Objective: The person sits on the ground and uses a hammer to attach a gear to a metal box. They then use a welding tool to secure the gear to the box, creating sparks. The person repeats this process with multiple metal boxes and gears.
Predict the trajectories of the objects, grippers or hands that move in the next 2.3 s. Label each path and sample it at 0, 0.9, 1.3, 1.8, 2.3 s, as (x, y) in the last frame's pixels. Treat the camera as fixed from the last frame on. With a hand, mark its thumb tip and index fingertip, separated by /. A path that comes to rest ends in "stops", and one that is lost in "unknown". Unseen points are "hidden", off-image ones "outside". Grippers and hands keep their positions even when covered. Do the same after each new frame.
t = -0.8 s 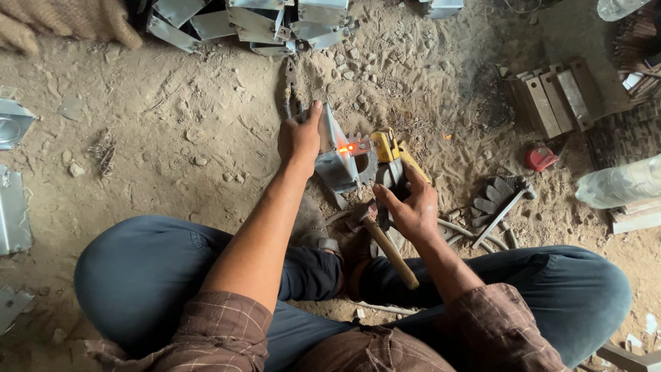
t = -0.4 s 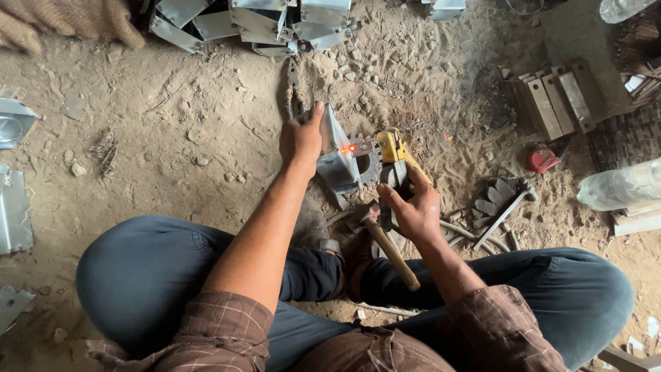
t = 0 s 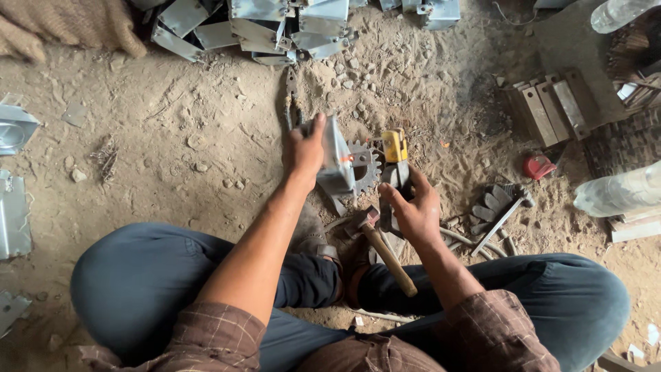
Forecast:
galvanized metal box: (335, 157) (332, 141) (334, 142) (325, 149) (335, 146)
yellow and black welding electrode holder: (397, 167) (380, 160) (376, 159) (388, 166) (379, 171)
left hand: (320, 116)/(322, 133) (317, 134)/(314, 146) (315, 136)/(316, 147) (305, 148)/(311, 159) (315, 148)/(318, 158)
right hand: (383, 187)/(397, 166) (366, 175)/(386, 160) (363, 176)/(379, 161) (373, 181)/(392, 166) (363, 191)/(388, 172)

